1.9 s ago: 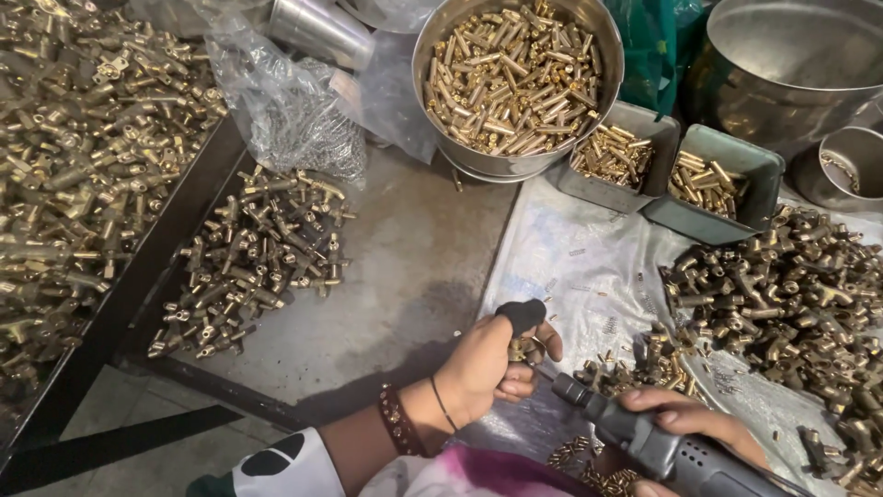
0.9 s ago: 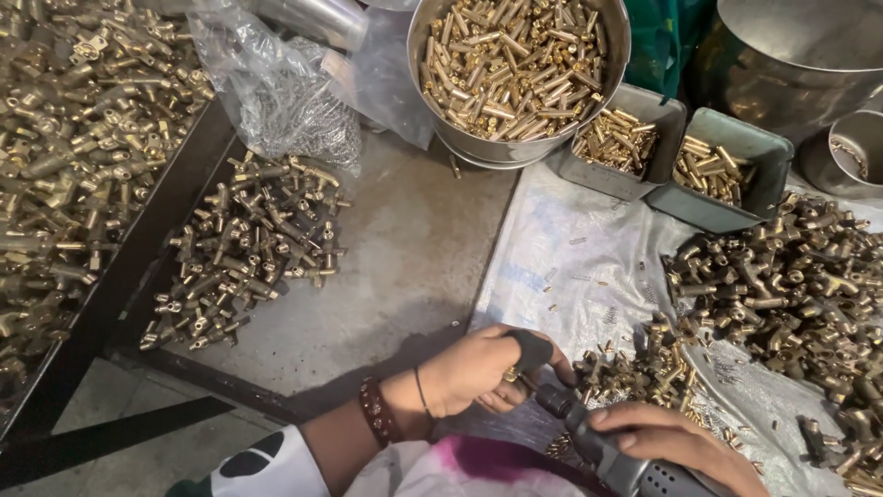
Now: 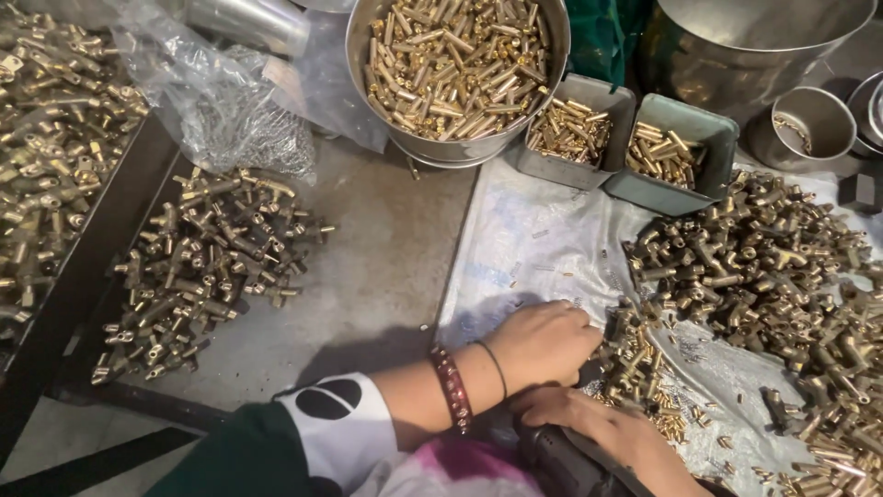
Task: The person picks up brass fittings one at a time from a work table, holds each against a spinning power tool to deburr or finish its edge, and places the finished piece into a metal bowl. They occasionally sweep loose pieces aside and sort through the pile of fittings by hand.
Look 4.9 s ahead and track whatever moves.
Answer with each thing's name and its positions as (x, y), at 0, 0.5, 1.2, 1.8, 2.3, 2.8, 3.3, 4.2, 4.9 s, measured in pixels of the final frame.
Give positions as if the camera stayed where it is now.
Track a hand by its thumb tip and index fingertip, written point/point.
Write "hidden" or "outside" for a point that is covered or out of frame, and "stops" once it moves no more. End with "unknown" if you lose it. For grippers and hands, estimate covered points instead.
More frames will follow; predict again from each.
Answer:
grey pneumatic power tool: (573, 463) (583, 456) (656, 427) (639, 439) (619, 453) (598, 467) (604, 461) (585, 460) (619, 441)
brass valve fitting: hidden (449, 287) (490, 351) (484, 354) (483, 365) (484, 371) hidden hidden hidden
brass valve fitting: hidden hidden hidden hidden hidden hidden hidden (595, 326) (549, 256)
left hand: (565, 359)/(579, 349) (448, 247)/(471, 261) (502, 328)/(505, 353) (496, 315)/(513, 360) (504, 342)/(522, 366) (512, 343)/(528, 374) (348, 253)/(341, 253) (572, 317)/(585, 310) (511, 297)/(513, 304)
right hand: (562, 449)/(536, 416) (558, 454)/(546, 414) (597, 439)/(613, 385) (593, 459)/(619, 402) (623, 444)/(594, 424) (625, 479)/(592, 453) (553, 480)/(565, 427) (557, 462)/(542, 420) (550, 451)/(565, 403)

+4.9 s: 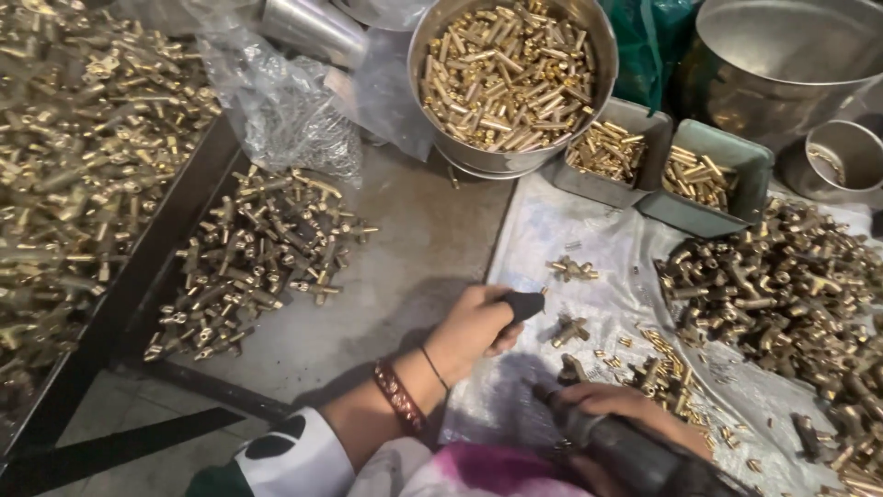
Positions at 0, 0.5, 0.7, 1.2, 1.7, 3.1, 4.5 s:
grey pneumatic power tool: (635, 451) (685, 443) (686, 443) (598, 474) (592, 474) (604, 470) (643, 460)
brass valve fitting: (508, 329) (511, 354) (512, 358) (508, 376) (507, 382) hidden hidden
brass valve fitting: (570, 330) (570, 330) (570, 330) (570, 330) (570, 330) (512, 337) (518, 370)
left hand: (527, 309)/(529, 316) (519, 326)/(529, 357) (519, 328)/(538, 356) (527, 353)/(541, 380) (529, 351)/(542, 380) (534, 315)/(540, 318) (522, 346)/(544, 365)
right hand: (565, 460)/(581, 413) (623, 445)/(647, 392) (630, 459)/(645, 400) (624, 490)/(601, 473) (614, 494)/(601, 485) (582, 469)/(566, 436) (581, 472)/(601, 425)

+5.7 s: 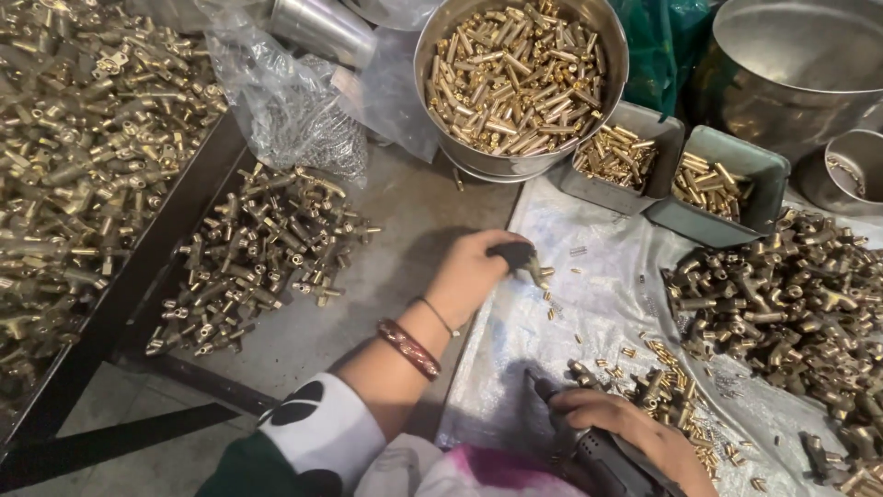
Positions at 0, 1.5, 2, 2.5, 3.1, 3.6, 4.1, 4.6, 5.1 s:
grey pneumatic power tool: (604, 453) (604, 463) (612, 467) (587, 476) (616, 455) (697, 451) (705, 439) (698, 416) (706, 429)
brass valve fitting: (533, 269) (517, 376) hidden hidden hidden hidden hidden hidden hidden
brass valve fitting: (586, 376) (586, 376) (586, 376) (596, 386) (476, 313) (512, 362) (505, 366) (507, 374) (506, 375)
left hand: (517, 260)/(529, 249) (532, 348)/(546, 374) (484, 329)/(478, 336) (588, 379)/(619, 372) (495, 284)/(499, 294) (524, 332)/(535, 364) (509, 339)/(531, 352) (507, 355)/(533, 349) (514, 351)/(542, 355)
right hand: (596, 452)/(572, 422) (631, 483)/(611, 464) (607, 465)/(587, 442) (565, 472)/(549, 435) (555, 468)/(567, 419) (641, 465)/(655, 404) (654, 458)/(652, 390) (673, 406)/(646, 369) (671, 433)/(652, 374)

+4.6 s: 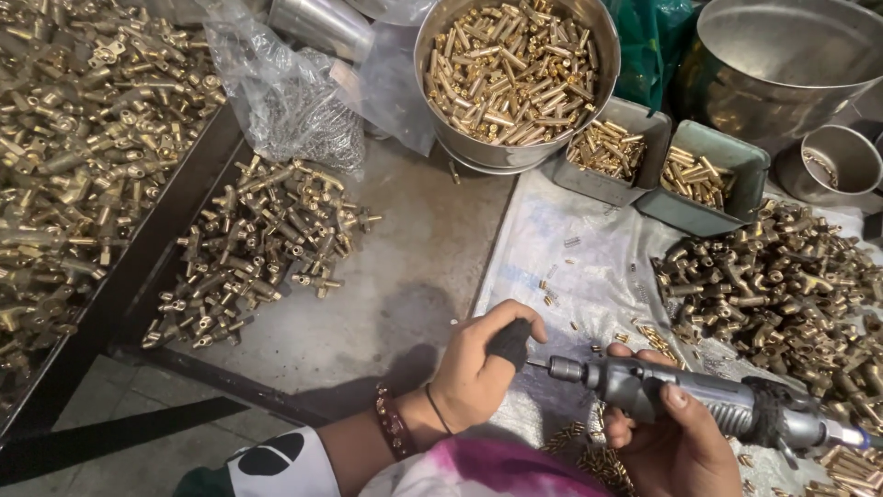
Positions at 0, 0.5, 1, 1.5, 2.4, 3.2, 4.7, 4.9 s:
grey pneumatic power tool: (697, 400) (705, 411) (593, 461) (605, 472) (693, 441) (597, 462) (608, 454) (600, 448)
brass valve fitting: (652, 377) (652, 377) (652, 377) (661, 390) (532, 342) hidden hidden hidden
brass valve fitting: hidden hidden hidden hidden hidden hidden (596, 291) (576, 249)
left hand: (512, 341)/(539, 335) (519, 337)/(546, 341) (450, 245)/(456, 217) (635, 388)/(647, 362) (537, 311)/(545, 341) (474, 204)/(473, 176) (592, 302)/(621, 289) (582, 279)/(608, 252)
right hand: (672, 391)/(645, 356) (672, 415)/(653, 359) (593, 450)/(568, 422) (592, 456)/(564, 423) (624, 446)/(655, 396) (579, 450)/(562, 418) (590, 453)/(573, 420) (583, 452)/(572, 420)

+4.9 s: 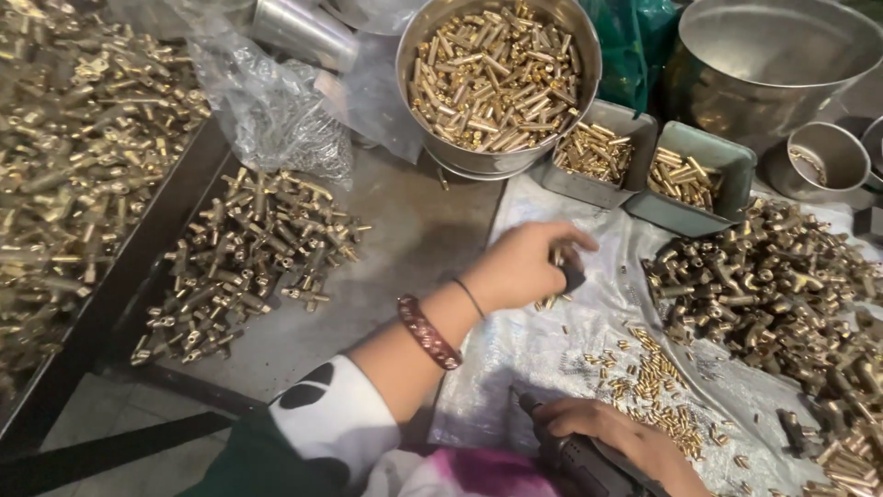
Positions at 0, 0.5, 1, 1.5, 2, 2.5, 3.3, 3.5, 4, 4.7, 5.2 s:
grey pneumatic power tool: (586, 458) (589, 449) (602, 448) (643, 428) (660, 423) (656, 389) (658, 394) (660, 397) (623, 406) (619, 401) (678, 405)
brass valve fitting: (557, 260) (500, 264) (507, 356) (504, 350) (497, 343) (493, 346) (502, 352) (481, 330) hidden hidden hidden
brass valve fitting: (552, 295) (546, 287) (542, 291) (542, 291) (542, 291) (542, 291) (542, 291) (542, 291) (542, 291) (474, 250) (498, 349)
left hand: (564, 288)/(588, 261) (513, 273)/(524, 253) (528, 325)/(528, 326) (510, 323)/(521, 347) (500, 314)/(519, 340) (490, 316)/(513, 327) (502, 326)/(519, 336) (480, 305)/(500, 328) (436, 288)/(448, 262) (471, 258)/(490, 238) (499, 327)/(511, 345)
right hand: (570, 463)/(559, 431) (573, 457)/(562, 428) (554, 461)/(559, 422) (583, 434)/(606, 387) (592, 426)/(606, 378) (623, 381)/(609, 353) (605, 388)/(599, 350) (614, 395)/(611, 360) (568, 418)/(568, 376) (572, 421)/(570, 373) (636, 420)/(644, 366)

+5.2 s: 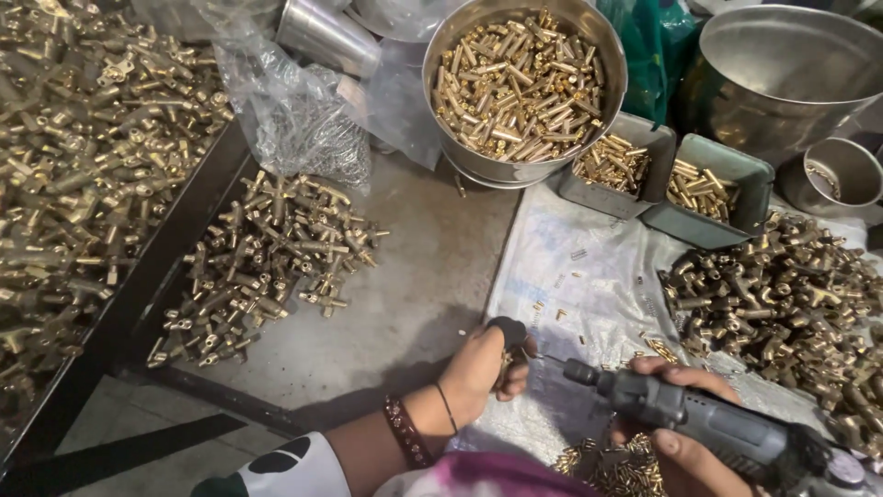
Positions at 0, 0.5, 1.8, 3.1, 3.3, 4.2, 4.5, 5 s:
grey pneumatic power tool: (704, 420) (676, 426) (586, 467) (601, 466) (587, 461) (539, 339) (385, 215) (358, 181)
left hand: (518, 333)/(529, 352) (514, 316)/(531, 351) (523, 344)/(538, 361) (370, 265)/(377, 259) (328, 260)/(335, 223) (515, 404)/(524, 373) (426, 265)/(421, 268) (399, 226)/(408, 223)
right hand: (659, 434)/(669, 378) (621, 436)/(628, 381) outside/(558, 451) (583, 477)/(565, 441) (579, 473)/(558, 437) (548, 416)/(557, 347) (553, 419)/(547, 366) (540, 434)/(531, 393)

